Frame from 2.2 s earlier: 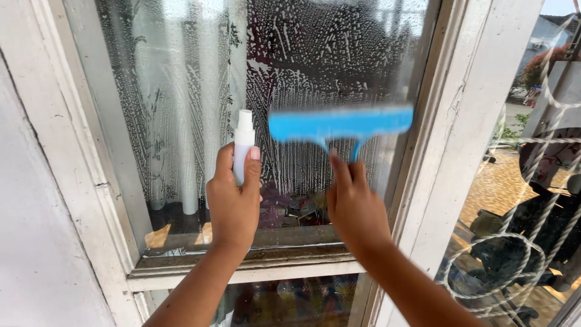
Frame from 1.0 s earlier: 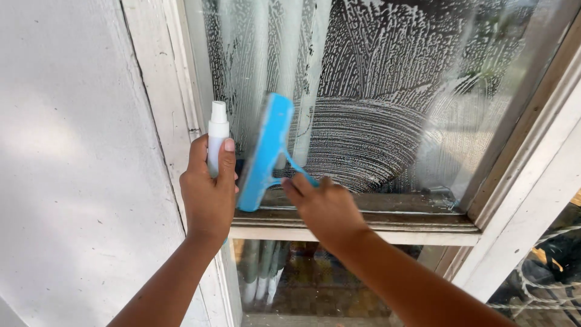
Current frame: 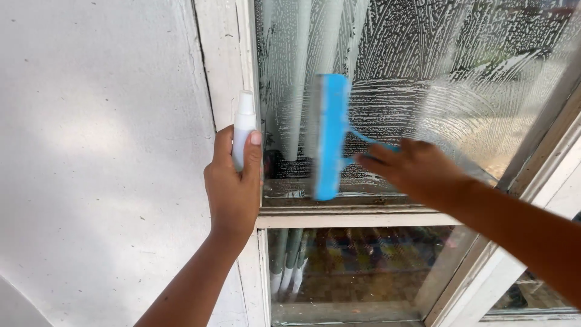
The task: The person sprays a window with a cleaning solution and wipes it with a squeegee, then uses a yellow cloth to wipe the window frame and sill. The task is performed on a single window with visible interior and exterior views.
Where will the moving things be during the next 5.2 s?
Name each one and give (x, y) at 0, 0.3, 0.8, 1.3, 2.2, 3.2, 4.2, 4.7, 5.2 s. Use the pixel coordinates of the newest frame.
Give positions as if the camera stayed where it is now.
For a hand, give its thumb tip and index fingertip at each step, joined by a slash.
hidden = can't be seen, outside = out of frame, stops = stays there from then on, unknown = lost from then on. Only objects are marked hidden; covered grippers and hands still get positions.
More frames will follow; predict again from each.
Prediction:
blue squeegee with sponge edge: (332, 138) (316, 128) (449, 139) (445, 124) (501, 130) (457, 128) (527, 96) (462, 89) (398, 140)
white spray bottle with blue base: (243, 145) (249, 147) (328, 149) (415, 156) (459, 156) (377, 110) (401, 116) (391, 99) (336, 94)
left hand: (256, 137)/(250, 131) (262, 138)/(255, 135) (346, 143)/(330, 138) (437, 150)/(417, 142) (486, 148)/(455, 144) (400, 97)/(383, 98) (423, 108)/(406, 107) (416, 94)/(396, 88) (362, 87)/(339, 85)
right hand: (388, 159)/(369, 158) (372, 153)/(353, 150) (529, 162)/(477, 151) (520, 158)/(476, 142) (575, 178)/(541, 161) (431, 154)/(421, 161) (495, 119)/(478, 131) (457, 140)/(479, 119) (404, 191)/(423, 158)

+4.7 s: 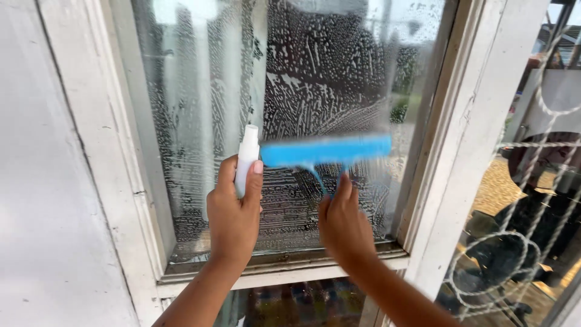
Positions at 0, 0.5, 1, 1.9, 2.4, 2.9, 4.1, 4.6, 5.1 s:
blue squeegee with sponge edge: (327, 153) (290, 197) (266, 51) (192, 42) outside outside (200, 82) (212, 173) (221, 236)
white spray bottle with blue base: (245, 173) (186, 175) (95, 150) (17, 115) (16, 105) (37, 115) (40, 123) (63, 170) (54, 206)
left hand: (261, 169)/(254, 162) (204, 169)/(195, 164) (111, 142)/(118, 138) (29, 102)/(47, 101) (26, 96)/(43, 90) (46, 105)/(63, 100) (50, 112)/(66, 108) (71, 162)/(89, 158) (66, 200)/(78, 188)
right hand: (327, 197)/(346, 176) (299, 245)/(314, 212) (275, 127)/(303, 90) (190, 91)/(202, 46) (179, 30)/(224, 13) (175, 27)/(216, 11) (199, 125)/(231, 102) (207, 218)/(236, 193) (211, 279)/(243, 252)

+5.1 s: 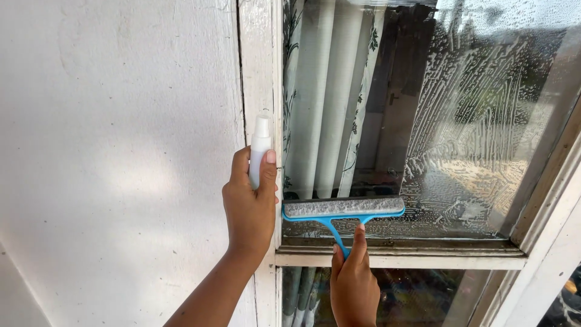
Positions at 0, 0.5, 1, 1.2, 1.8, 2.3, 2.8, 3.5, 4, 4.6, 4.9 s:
blue squeegee with sponge edge: (344, 212) (338, 239) (387, 181) (429, 117) outside outside (445, 99) (432, 207) (425, 239) (535, 32) outside
white spray bottle with blue base: (258, 163) (263, 176) (288, 160) (321, 127) (386, 63) (368, 88) (381, 106) (387, 155) (390, 163) (440, 69) (451, 44)
left hand: (274, 159)/(267, 152) (278, 170)/(271, 164) (304, 153)/(296, 151) (342, 117)/(331, 117) (407, 48)/(391, 59) (390, 77)/(375, 81) (404, 94)/(386, 101) (411, 148)/(390, 145) (412, 156)/(394, 154) (474, 56)/(446, 63) (483, 22)/(452, 35)
right hand: (336, 250)/(364, 230) (335, 262)/(355, 248) (401, 203)/(419, 185) (444, 150)/(462, 128) (482, 26)/(509, 4) (481, 36)/(511, 17) (438, 143)/(469, 119) (431, 246)/(455, 227) (432, 262)/(442, 260) (530, 86)/(567, 59) (518, 42)/(538, 17)

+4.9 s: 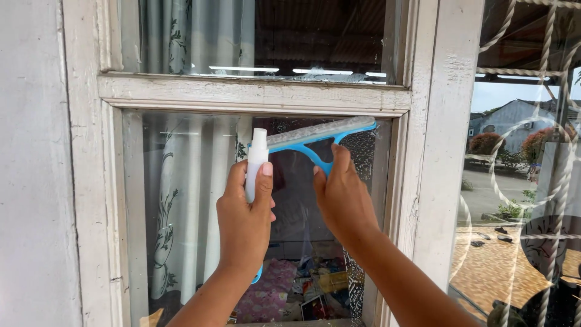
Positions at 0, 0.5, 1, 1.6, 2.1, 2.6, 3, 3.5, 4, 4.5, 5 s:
blue squeegee with sponge edge: (315, 137) (322, 135) (330, 196) (337, 284) outside outside outside outside outside outside outside
white spray bottle with blue base: (255, 177) (257, 186) (265, 211) (272, 262) (251, 316) outside outside outside outside outside outside
left hand: (266, 166)/(264, 167) (271, 179)/(268, 177) (278, 204)/(274, 203) (287, 255)/(280, 254) (267, 310)/(262, 303) outside/(224, 323) outside outside outside outside outside
right hand: (323, 168)/(336, 150) (321, 169)/(342, 151) (324, 234)/(346, 215) outside/(355, 310) outside outside outside outside outside outside outside

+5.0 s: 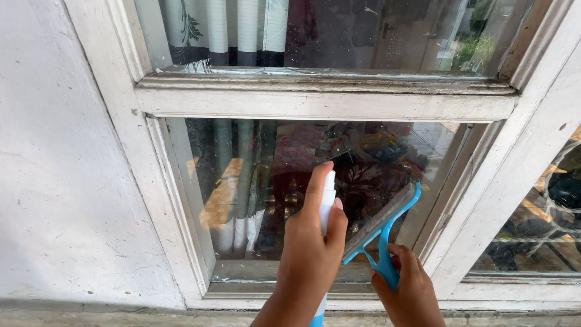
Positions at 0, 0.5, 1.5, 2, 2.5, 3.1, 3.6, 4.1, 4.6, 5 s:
blue squeegee with sponge edge: (383, 225) (393, 237) (396, 207) (415, 159) (415, 169) (381, 175) (389, 186) (417, 187) (423, 190) (425, 191)
white spray bottle with blue base: (327, 218) (344, 232) (304, 186) (288, 188) (236, 188) (167, 186) (238, 229) (299, 236) (319, 232) (325, 235)
left hand: (335, 212)/(329, 165) (339, 198)/(345, 190) (316, 165)/(319, 209) (294, 164)/(302, 208) (242, 162)/(254, 211) (169, 160)/(198, 205) (243, 207)/(250, 214) (315, 225)/(303, 227) (336, 231)/(338, 232) (343, 220)/(345, 237)
right hand: (372, 278)/(390, 253) (381, 289)/(398, 263) (385, 260)/(400, 237) (385, 223)/(408, 188) (389, 235)/(413, 202) (363, 248)/(383, 214) (372, 256)/(394, 222) (399, 256)/(425, 223) (400, 256)/(426, 229) (403, 259)/(426, 234)

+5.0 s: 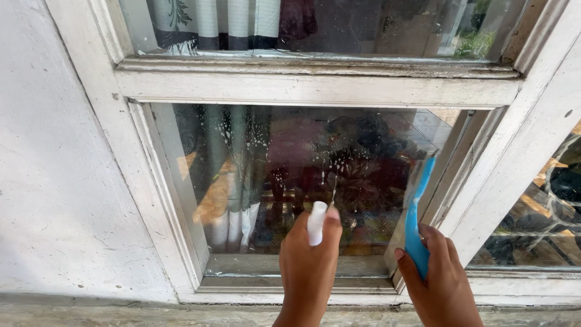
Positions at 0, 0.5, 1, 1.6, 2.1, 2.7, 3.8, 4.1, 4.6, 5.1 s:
blue squeegee with sponge edge: (420, 186) (430, 187) (419, 190) (357, 181) (330, 184) (294, 196) (269, 204) (280, 137) (325, 130) (381, 139)
white spray bottle with blue base: (315, 230) (300, 233) (275, 240) (247, 247) (226, 229) (187, 211) (158, 207) (177, 200) (210, 184) (236, 197)
left hand: (334, 215)/(336, 232) (307, 212)/(312, 255) (284, 218)/(289, 263) (263, 241)/(251, 239) (238, 219)/(242, 213) (202, 202)/(189, 191) (169, 198)/(177, 197) (190, 195)/(197, 198) (225, 180)/(227, 181) (252, 192)/(254, 194)
right hand: (396, 256)/(420, 230) (405, 256)/(431, 230) (399, 264)/(425, 237) (347, 246)/(378, 225) (324, 237)/(328, 207) (282, 249)/(283, 217) (261, 257)/(258, 224) (261, 193)/(266, 166) (310, 186)/(310, 158) (361, 191)/(364, 171)

